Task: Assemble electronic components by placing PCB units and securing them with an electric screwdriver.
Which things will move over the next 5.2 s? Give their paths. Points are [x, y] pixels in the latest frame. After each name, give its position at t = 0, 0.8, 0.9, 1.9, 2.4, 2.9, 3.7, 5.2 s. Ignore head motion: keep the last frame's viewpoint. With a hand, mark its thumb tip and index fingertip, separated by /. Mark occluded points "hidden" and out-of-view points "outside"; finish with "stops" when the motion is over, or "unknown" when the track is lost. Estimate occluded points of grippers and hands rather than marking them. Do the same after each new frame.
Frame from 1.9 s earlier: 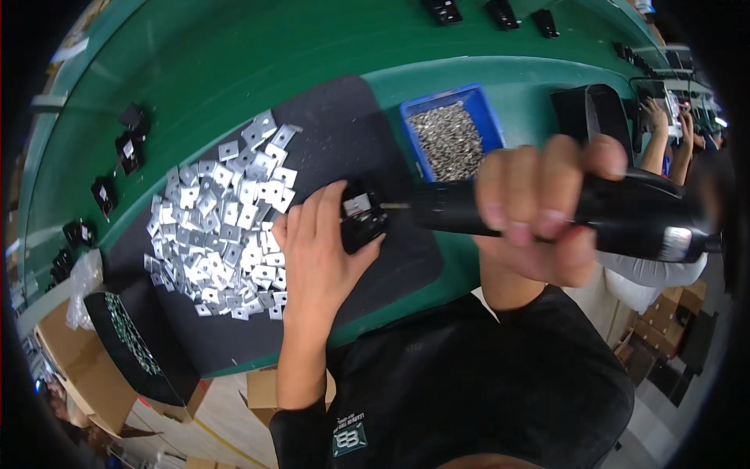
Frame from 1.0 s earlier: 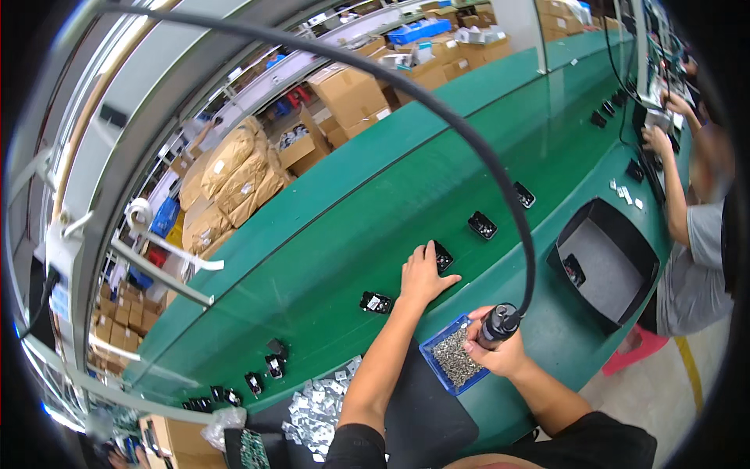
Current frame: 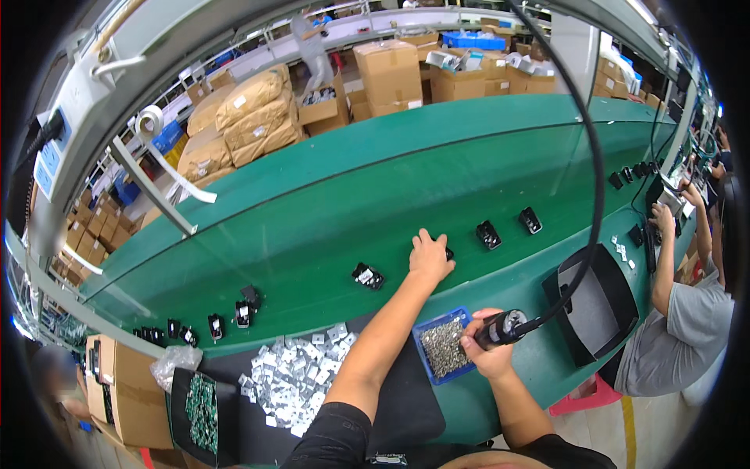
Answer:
black electric screwdriver: [497, 331] [523, 342] [521, 344] [514, 346] [514, 345] [485, 380] [473, 387] [414, 368]
black PCB housing: [446, 253] [383, 379] [383, 379] [383, 379] [387, 380] [380, 374] stops
small silver screw: hidden hidden hidden hidden hidden [410, 390] [399, 402] hidden
left hand: [451, 266]/[442, 238] [342, 370]/[336, 341] [322, 357]/[316, 335] [382, 382]/[377, 373] [383, 377]/[380, 362] [409, 409]/[398, 386] [403, 411]/[406, 405] [399, 395]/[385, 357]
right hand: [461, 340]/[477, 315] [524, 342]/[534, 312] [522, 344]/[533, 315] [517, 351]/[530, 315] [519, 351]/[532, 313] [505, 396]/[518, 357] [493, 415]/[505, 366] [407, 371]/[427, 335]

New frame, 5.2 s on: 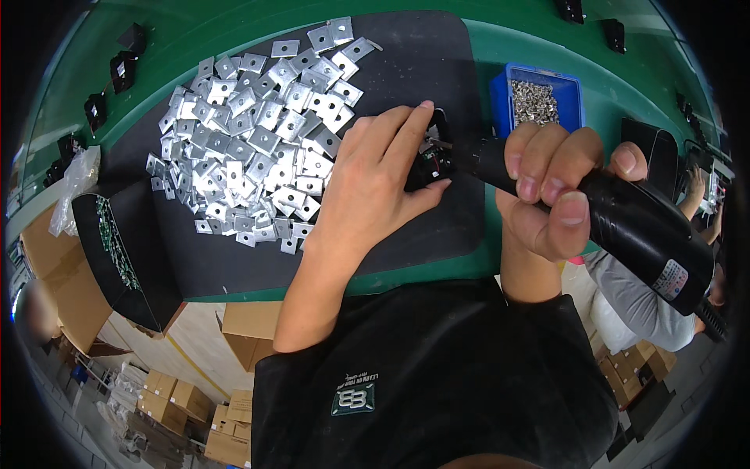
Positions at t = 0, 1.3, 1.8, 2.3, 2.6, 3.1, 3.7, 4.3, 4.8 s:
black electric screwdriver: [586, 205] [568, 190] [555, 199] [601, 218] [675, 183] [640, 199] [628, 162] [645, 187] [644, 210]
black PCB housing: [431, 150] [433, 150] [433, 154] [416, 151] [403, 135] outside outside stops
black PCB housing: [570, 9] [570, 9] [570, 9] [570, 9] [570, 9] [570, 9] outside [413, 138] [426, 150]
square metal plate with hole: [429, 140] hidden hidden [418, 137] [404, 119] outside outside stops
left hand: [429, 182]/[432, 108] [429, 181]/[437, 109] [431, 181]/[439, 113] [420, 181]/[424, 116] [404, 163]/[393, 89] outside [526, 8]/outside [410, 156]/[429, 70] [338, 130]/[313, 110]
right hand: [569, 203]/[639, 153] [574, 223]/[633, 175] [550, 226]/[603, 193] [568, 229]/[637, 162] [654, 153]/[675, 130] [617, 177]/[639, 155] [606, 158]/[626, 134] [620, 170]/[640, 141] [648, 216]/[668, 172]

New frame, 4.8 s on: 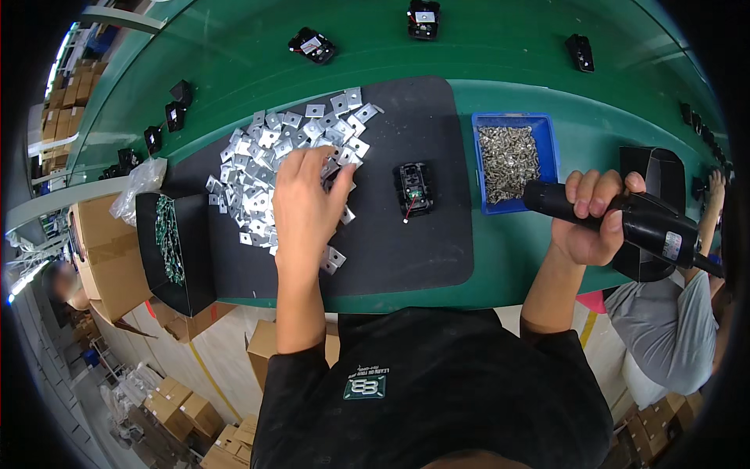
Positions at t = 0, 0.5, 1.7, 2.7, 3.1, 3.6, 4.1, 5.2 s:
black electric screwdriver: [612, 216] [609, 214] [608, 219] [638, 253] [623, 269] [573, 278] [569, 276] [560, 283]
square metal plate with hole: hidden [351, 164] [408, 179] stops
left hand: [349, 171]/[331, 155] [351, 172]/[343, 164] [394, 189]/[406, 149] [506, 201]/[500, 189] [468, 255]/[481, 234] [426, 263]/[441, 239] [430, 256]/[434, 238] [417, 255]/[423, 243]
right hand: [615, 221]/[634, 171] [621, 223]/[640, 170] [637, 245]/[655, 190] [677, 299]/[698, 253] [674, 330]/[686, 290] [626, 351]/[655, 298] [607, 356]/[660, 294] [597, 366]/[643, 319]

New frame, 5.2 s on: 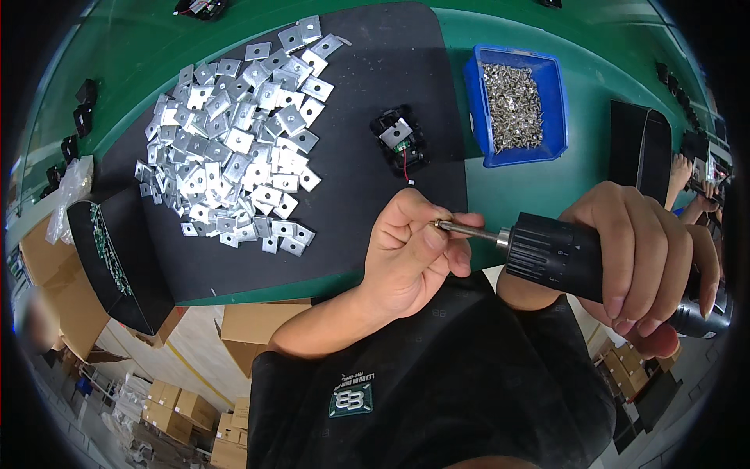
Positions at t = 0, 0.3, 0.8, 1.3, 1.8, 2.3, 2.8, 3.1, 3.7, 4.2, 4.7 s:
black electric screwdriver: [607, 267] [605, 266] [601, 190] [545, 157] [506, 169] [637, 212] [656, 201] [651, 193] [656, 218] stops
black PCB housing: [400, 141] [400, 141] [400, 141] [404, 145] [403, 142] [401, 137] outside outside outside stops
black PCB housing: outside outside outside outside outside outside outside outside outside [393, 63] [380, 109]
square metal plate with hole: [396, 132] [396, 132] [396, 132] [396, 131] [396, 129] [397, 127] outside outside outside stops
small silver screw: [437, 224] [436, 225] [426, 147] hidden hidden hidden hidden hidden hidden hidden hidden
left hand: [422, 232]/[430, 216] [429, 237]/[429, 221] [419, 206]/[393, 124] [407, 181]/[403, 109] [407, 184]/[404, 111] [396, 174]/[395, 101] outside outside [522, 4]/outside [397, 101]/[389, 15] [291, 119]/[254, 77]
right hand: [646, 360]/[688, 316] [652, 363]/[694, 319] [667, 260]/[704, 196] [560, 183]/[626, 83] [480, 197]/[546, 151] [672, 314]/[721, 275] [652, 177]/[671, 168] [641, 171]/[663, 159] [656, 214]/[678, 192] [670, 218]/[680, 195] [663, 220]/[675, 202]

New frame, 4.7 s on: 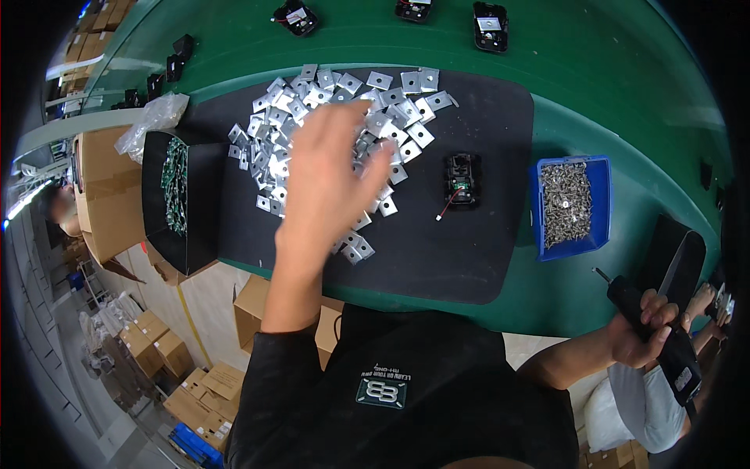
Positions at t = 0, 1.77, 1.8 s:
black electric screwdriver: [656, 332] [606, 347] [604, 347]
left hand: [391, 155]/[373, 108] [476, 282]/[485, 247] [483, 290]/[493, 251]
right hand: [663, 335]/[679, 321] [619, 420]/[670, 379] [617, 421]/[668, 381]

